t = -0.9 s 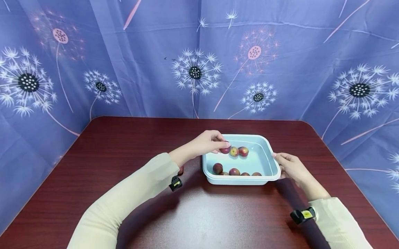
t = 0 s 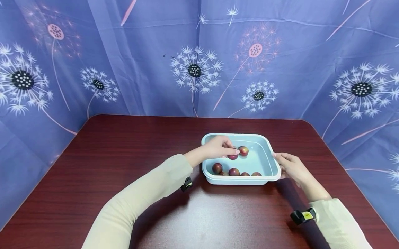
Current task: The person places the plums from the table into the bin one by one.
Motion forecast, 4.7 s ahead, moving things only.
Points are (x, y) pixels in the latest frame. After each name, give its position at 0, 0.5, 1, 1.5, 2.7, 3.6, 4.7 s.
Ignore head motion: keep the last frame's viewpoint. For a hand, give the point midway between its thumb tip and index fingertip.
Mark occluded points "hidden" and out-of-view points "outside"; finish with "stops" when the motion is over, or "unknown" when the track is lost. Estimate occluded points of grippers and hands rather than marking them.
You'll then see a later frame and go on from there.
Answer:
dark red plum: (233, 154) (234, 158) (235, 160) (222, 164) stops
left hand: (238, 152) (238, 157) (238, 160) (236, 159) (223, 149) (201, 152) (183, 169)

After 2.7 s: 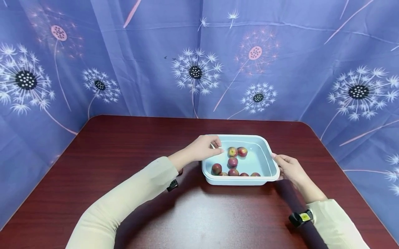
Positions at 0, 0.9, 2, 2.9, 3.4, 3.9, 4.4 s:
dark red plum: (179, 170) (179, 170) (179, 169) (180, 161) (182, 149) (192, 144) (206, 142)
left hand: (223, 150) (202, 152) (184, 170) (185, 162) (188, 150) (197, 144) (210, 142)

